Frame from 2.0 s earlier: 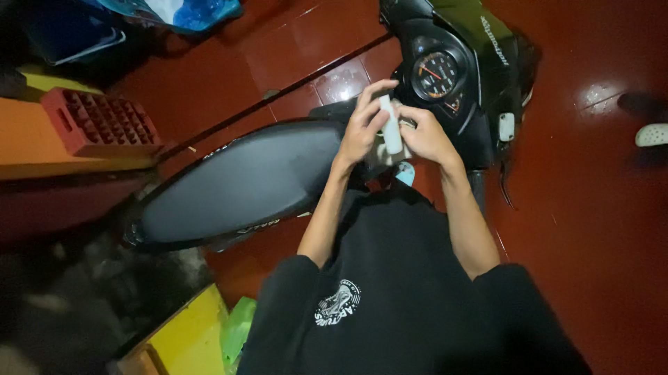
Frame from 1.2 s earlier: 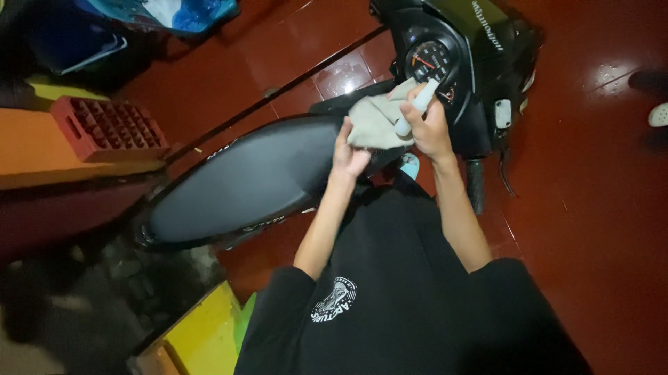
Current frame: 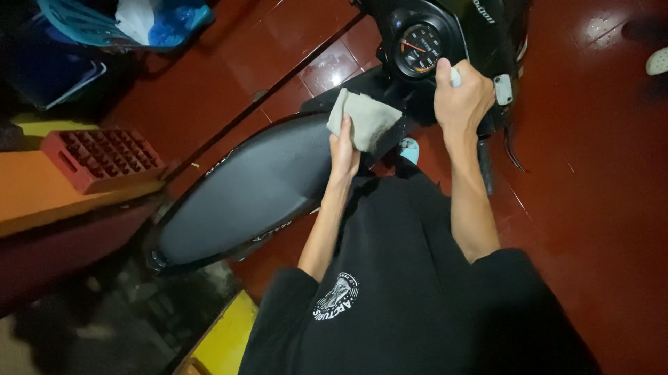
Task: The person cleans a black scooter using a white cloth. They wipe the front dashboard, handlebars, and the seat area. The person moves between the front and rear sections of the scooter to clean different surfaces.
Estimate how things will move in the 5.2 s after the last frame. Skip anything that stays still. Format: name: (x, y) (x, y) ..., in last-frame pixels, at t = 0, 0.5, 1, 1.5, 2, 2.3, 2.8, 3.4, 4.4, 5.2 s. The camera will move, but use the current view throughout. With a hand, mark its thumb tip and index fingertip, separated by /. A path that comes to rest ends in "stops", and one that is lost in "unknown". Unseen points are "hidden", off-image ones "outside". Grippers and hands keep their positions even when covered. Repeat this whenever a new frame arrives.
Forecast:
white cleaning cloth: (364, 118) (365, 124) (364, 124) (365, 124) (366, 125) (366, 128) (367, 131) (366, 132) (357, 129) (362, 129)
small white spray bottle: (455, 78) (496, 65) (495, 59) (490, 55) (506, 85) (508, 117) (512, 154) (518, 137) (505, 116) (436, 141)
left hand: (345, 117)/(351, 109) (346, 123)/(350, 115) (346, 122)/(350, 116) (349, 125)/(350, 117) (349, 125)/(352, 117) (350, 127)/(353, 119) (354, 127)/(351, 123) (352, 128)/(349, 122) (340, 129)/(342, 120) (345, 123)/(346, 119)
right hand: (443, 61)/(455, 89) (492, 44)/(491, 72) (489, 35)/(486, 70) (480, 33)/(480, 69) (497, 60)/(498, 95) (500, 96)/(498, 125) (507, 130)/(506, 158) (517, 112)/(507, 137) (501, 94)/(494, 121) (416, 139)/(431, 124)

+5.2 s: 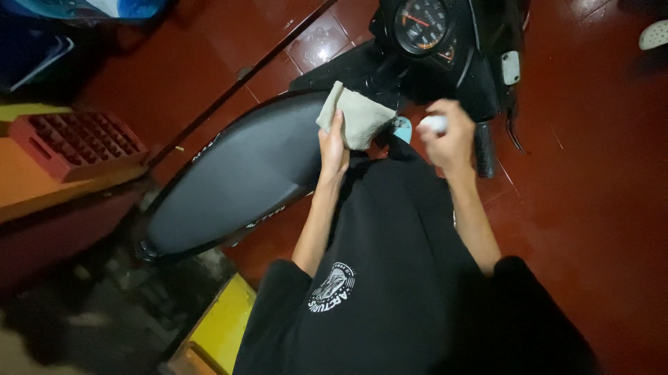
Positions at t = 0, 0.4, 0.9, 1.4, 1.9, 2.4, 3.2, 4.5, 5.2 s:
white cleaning cloth: (357, 115) (366, 109) (369, 111) (373, 111) (373, 113) (368, 115) (390, 142) (423, 45) outside
small white spray bottle: (434, 125) (429, 167) (430, 191) hidden hidden hidden hidden hidden hidden
left hand: (340, 109)/(340, 105) (351, 96)/(343, 97) (356, 97)/(345, 96) (357, 101)/(351, 95) (355, 101)/(350, 96) (351, 101)/(346, 98) (387, 118)/(381, 108) (408, 43)/(394, 7) outside
right hand: (414, 123)/(429, 108) (417, 168)/(422, 162) (426, 176)/(428, 179) (420, 180)/(421, 176) (432, 181)/(432, 179) (430, 172)/(431, 177) (430, 145)/(396, 141) (417, 72)/(417, 83) outside

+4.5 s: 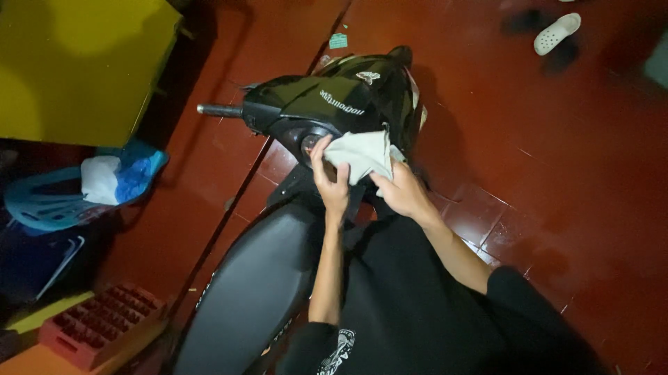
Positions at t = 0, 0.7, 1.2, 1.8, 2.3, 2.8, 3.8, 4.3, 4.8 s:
white cleaning cloth: (362, 154) (232, 138) (297, 139) (267, 166) (274, 124) (332, 158) (254, 153) (301, 131) (330, 163)
left hand: (349, 158)/(330, 138) (259, 144)/(241, 137) (310, 162)/(296, 131) (249, 167)/(252, 167) (294, 136)/(271, 116) (333, 184)/(339, 149) (267, 170)/(256, 150) (320, 151)/(307, 121) (343, 183)/(347, 158)
right hand: (366, 173)/(370, 179) (343, 121)/(351, 88) (341, 123)/(345, 100) (340, 121)/(344, 101) (342, 123)/(346, 101) (345, 117)/(350, 96) (349, 124)/(351, 107) (342, 120)/(345, 102) (342, 118)/(343, 101)

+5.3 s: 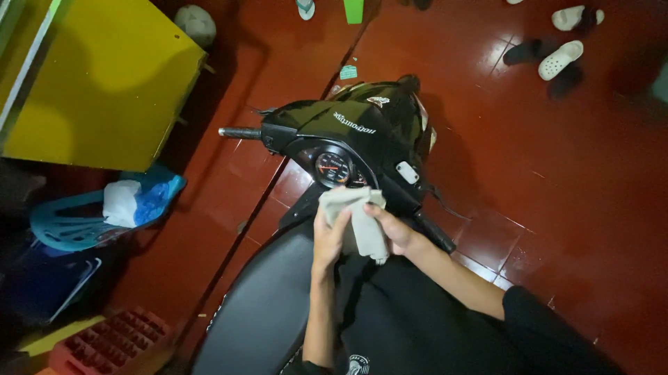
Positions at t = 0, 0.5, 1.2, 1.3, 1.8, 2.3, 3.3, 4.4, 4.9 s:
white cleaning cloth: (355, 217) (409, 129) (403, 181) (419, 145) (307, 164) (202, 155) (315, 182) (300, 191) (343, 202)
left hand: (350, 209)/(338, 189) (328, 142)/(321, 127) (335, 132)/(334, 122) (336, 131)/(334, 123) (307, 183)/(300, 121) (210, 144)/(202, 139) (333, 196)/(328, 167) (284, 180)/(293, 174) (318, 186)/(335, 179)
right hand: (368, 206)/(353, 211) (373, 131)/(378, 105) (415, 185)/(397, 170) (406, 167)/(400, 146) (310, 161)/(307, 144) (323, 148)/(324, 123) (324, 144)/(321, 128) (327, 136)/(326, 125) (328, 134)/(324, 123)

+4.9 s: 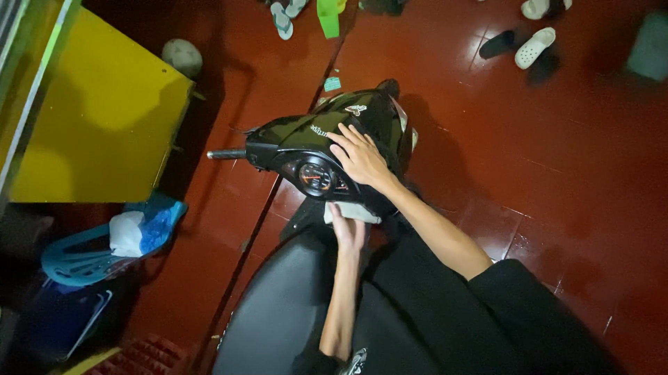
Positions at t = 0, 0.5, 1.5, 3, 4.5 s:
white cleaning cloth: (353, 213) (354, 220) (331, 199) (293, 205) (336, 220)
left hand: (326, 198)/(342, 190) (367, 216)/(358, 210) (347, 224)/(330, 188) (281, 202)/(276, 202) (308, 221)/(315, 213)
right hand: (333, 147)/(328, 136) (333, 149)/(329, 137) (335, 153)/(329, 139) (337, 153)/(332, 140) (349, 191)/(324, 179)

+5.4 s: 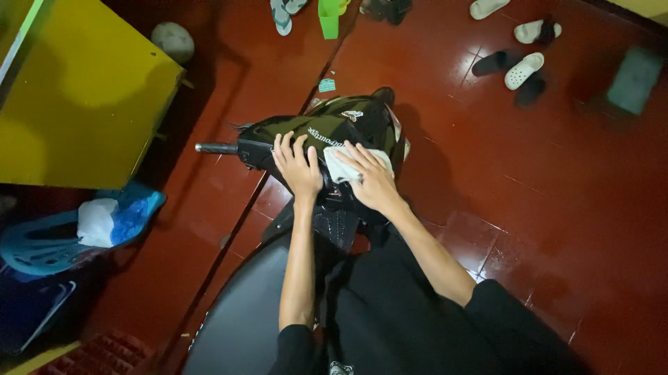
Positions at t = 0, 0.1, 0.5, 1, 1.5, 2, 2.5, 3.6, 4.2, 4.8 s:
white cleaning cloth: (357, 164) (360, 172) (392, 164) (348, 171) (360, 175) (313, 209) (292, 178) (240, 160) (323, 195) (223, 196)
left hand: (314, 146)/(307, 136) (315, 147)/(307, 137) (316, 150)/(308, 139) (314, 149)/(311, 137) (307, 149)/(313, 137) (316, 200)/(311, 173) (318, 172)/(285, 169) (255, 151)/(237, 158) (338, 215)/(332, 188) (236, 198)/(245, 200)
right hand: (356, 178)/(335, 153) (361, 189)/(338, 164) (389, 166)/(397, 152) (347, 185)/(326, 162) (365, 167)/(357, 163) (325, 216)/(305, 173) (348, 175)/(351, 153) stops

